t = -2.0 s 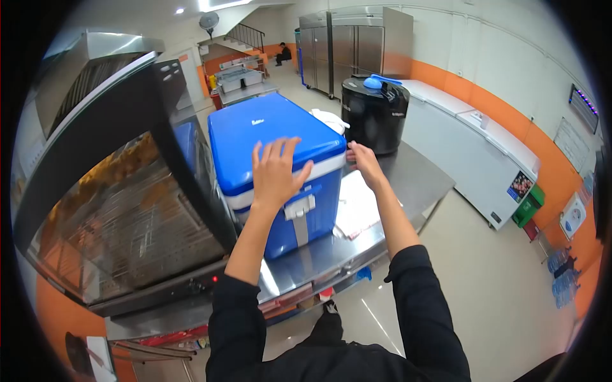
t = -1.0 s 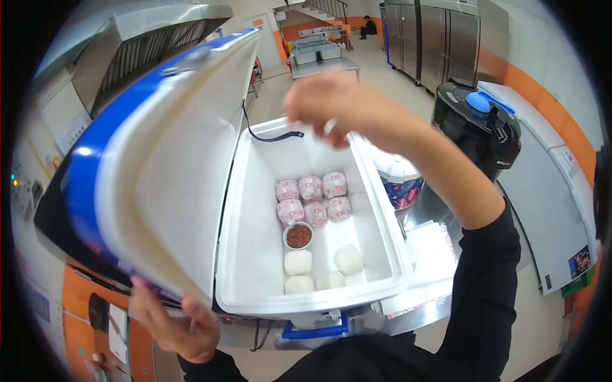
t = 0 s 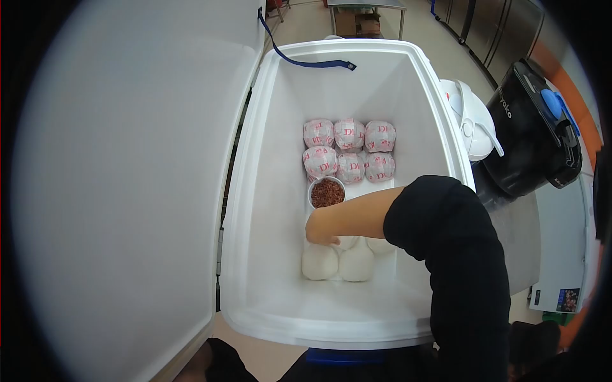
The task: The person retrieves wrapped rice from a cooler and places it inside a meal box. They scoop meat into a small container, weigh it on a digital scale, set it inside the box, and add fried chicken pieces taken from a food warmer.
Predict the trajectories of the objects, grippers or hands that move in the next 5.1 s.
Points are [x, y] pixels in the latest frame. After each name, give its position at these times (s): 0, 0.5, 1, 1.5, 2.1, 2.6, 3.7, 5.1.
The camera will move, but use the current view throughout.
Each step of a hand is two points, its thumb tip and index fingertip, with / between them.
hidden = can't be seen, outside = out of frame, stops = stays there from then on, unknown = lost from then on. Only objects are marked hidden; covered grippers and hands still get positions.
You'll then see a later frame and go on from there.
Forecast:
blue cooler lid: [129, 191] [131, 180] [62, 201] [411, 262] [350, 286] stops
white wrapped rice ball: [319, 263] [319, 264] [333, 254] [516, 325] [455, 379] outside outside [135, 379]
white wrapped rice ball: [344, 239] [337, 224] hidden hidden hidden hidden hidden hidden
right hand: [339, 236]/[325, 236] [321, 278]/[314, 258] [327, 278]/[320, 230] [526, 327]/[526, 294] outside/[477, 353] outside outside outside

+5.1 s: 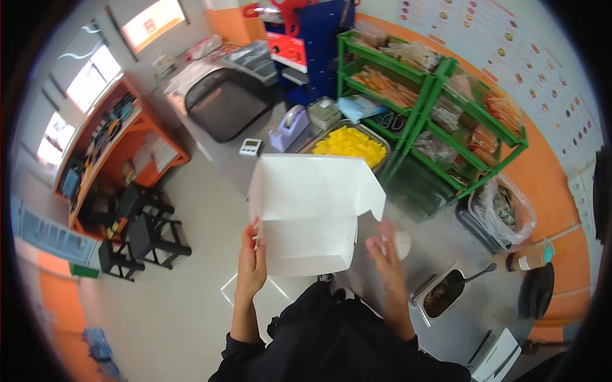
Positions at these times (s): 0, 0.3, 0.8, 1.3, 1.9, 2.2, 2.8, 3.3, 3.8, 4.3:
white wrapped rice ball: [401, 244] [401, 244] [401, 244] [401, 244] [401, 244] [393, 243] [361, 255] [358, 256] hidden hidden
white and yellow paper meal box: [311, 218] [273, 275] [166, 294] [198, 275] [288, 225] [319, 221] [384, 243] stops
left hand: [260, 239]/[254, 221] [215, 292]/[207, 272] [149, 291]/[151, 273] [145, 275]/[155, 255] [241, 225]/[253, 221] [277, 213]/[280, 207] [356, 222]/[359, 217] [354, 222]/[357, 214] [367, 281]/[382, 262] outside
right hand: [372, 238]/[378, 222] [314, 263]/[295, 258] [187, 332]/[182, 321] [214, 294]/[218, 285] [371, 244]/[383, 228] [378, 246]/[395, 231] [354, 268]/[359, 241] [358, 269]/[358, 243] [355, 366]/[365, 364] outside

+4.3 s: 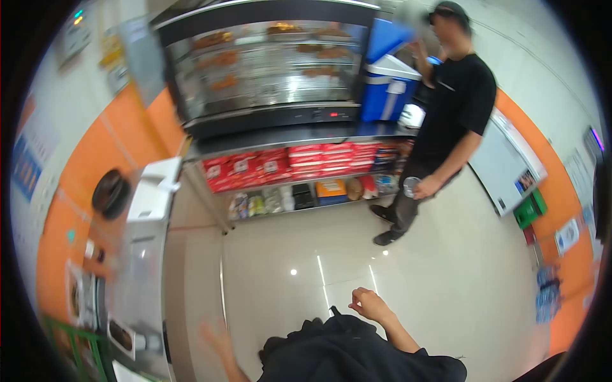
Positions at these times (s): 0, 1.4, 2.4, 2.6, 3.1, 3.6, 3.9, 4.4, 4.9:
white digital scale: hidden hidden [402, 108] [401, 109] [415, 140] [363, 230] [228, 262] [130, 281] [126, 278]
left hand: [216, 320]/[206, 315] [495, 174]/[494, 173] [482, 175]/[480, 183] [476, 180]/[473, 188] [422, 160]/[412, 163] [384, 243]/[365, 252] [247, 281]/[237, 283] [135, 298]/[136, 297] [135, 299]/[140, 297]
right hand: [349, 303]/[355, 301] [485, 163]/[485, 161] [405, 114]/[401, 99] [403, 112]/[401, 100] [421, 140]/[406, 132] [351, 212]/[337, 225] [239, 243]/[226, 251] [145, 270]/[142, 273] [138, 274]/[136, 270]

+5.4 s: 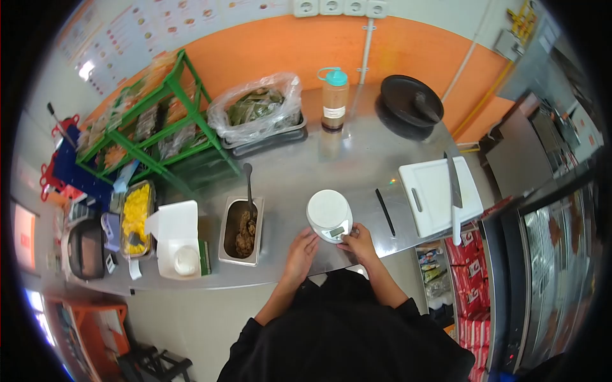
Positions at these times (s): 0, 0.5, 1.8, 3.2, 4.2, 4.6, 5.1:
small clear plastic container: hidden hidden hidden [437, 299] [412, 337] [409, 338] [418, 332]
clear plastic container lid: hidden hidden hidden [445, 295] [445, 295] [445, 295] [424, 328]
left hand: [309, 237]/[311, 229] [328, 234]/[309, 213] [324, 237]/[310, 221] [405, 337]/[405, 335] [410, 338]/[411, 333] [407, 332]/[404, 333] [412, 327]/[414, 326]
right hand: [342, 235]/[346, 225] [403, 323]/[401, 326] [390, 283]/[388, 287] [431, 304]/[444, 299] [444, 300]/[450, 297] [445, 299]/[450, 296] [420, 334]/[423, 322]

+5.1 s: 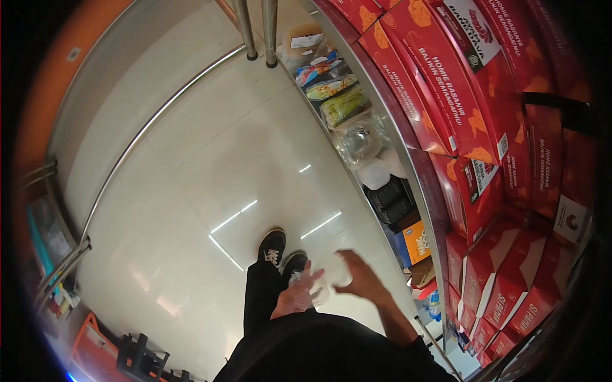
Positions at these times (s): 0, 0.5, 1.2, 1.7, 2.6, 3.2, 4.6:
small clear plastic container: [316, 291] [319, 286] [307, 272] [146, 281] hidden hidden hidden
clear plastic container lid: [338, 271] [327, 283] [309, 269] [175, 255] hidden hidden hidden
left hand: [295, 279]/[310, 264] [305, 276]/[319, 275] [308, 283]/[311, 267] unknown
right hand: [333, 285]/[336, 252] [323, 294]/[316, 260] [383, 178]/[410, 167] unknown

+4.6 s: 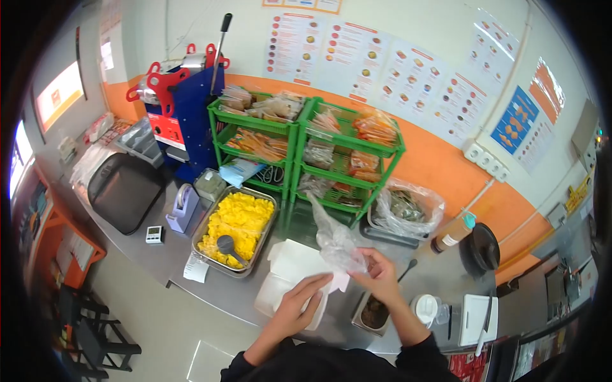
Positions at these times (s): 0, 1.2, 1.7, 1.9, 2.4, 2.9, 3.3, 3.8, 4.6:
black serving spoon: [405, 271] [405, 271] [405, 271] [405, 271] [405, 271] [405, 271] [405, 271] [405, 271] [409, 298]
left hand: [323, 293]/[330, 280] [308, 302]/[340, 276] [320, 298]/[342, 272] [371, 337]/[392, 296] [441, 330]/[433, 310] [414, 311]/[414, 298] [415, 309]/[414, 298] [428, 337]/[428, 325] [370, 317]/[363, 307]
right hand: [353, 275]/[351, 254] [362, 343]/[366, 340] [349, 366]/[347, 365] [383, 345]/[369, 349] [426, 334]/[434, 324] [424, 329]/[434, 316] [424, 331]/[435, 317] [423, 331]/[423, 330] [410, 298]/[409, 295]

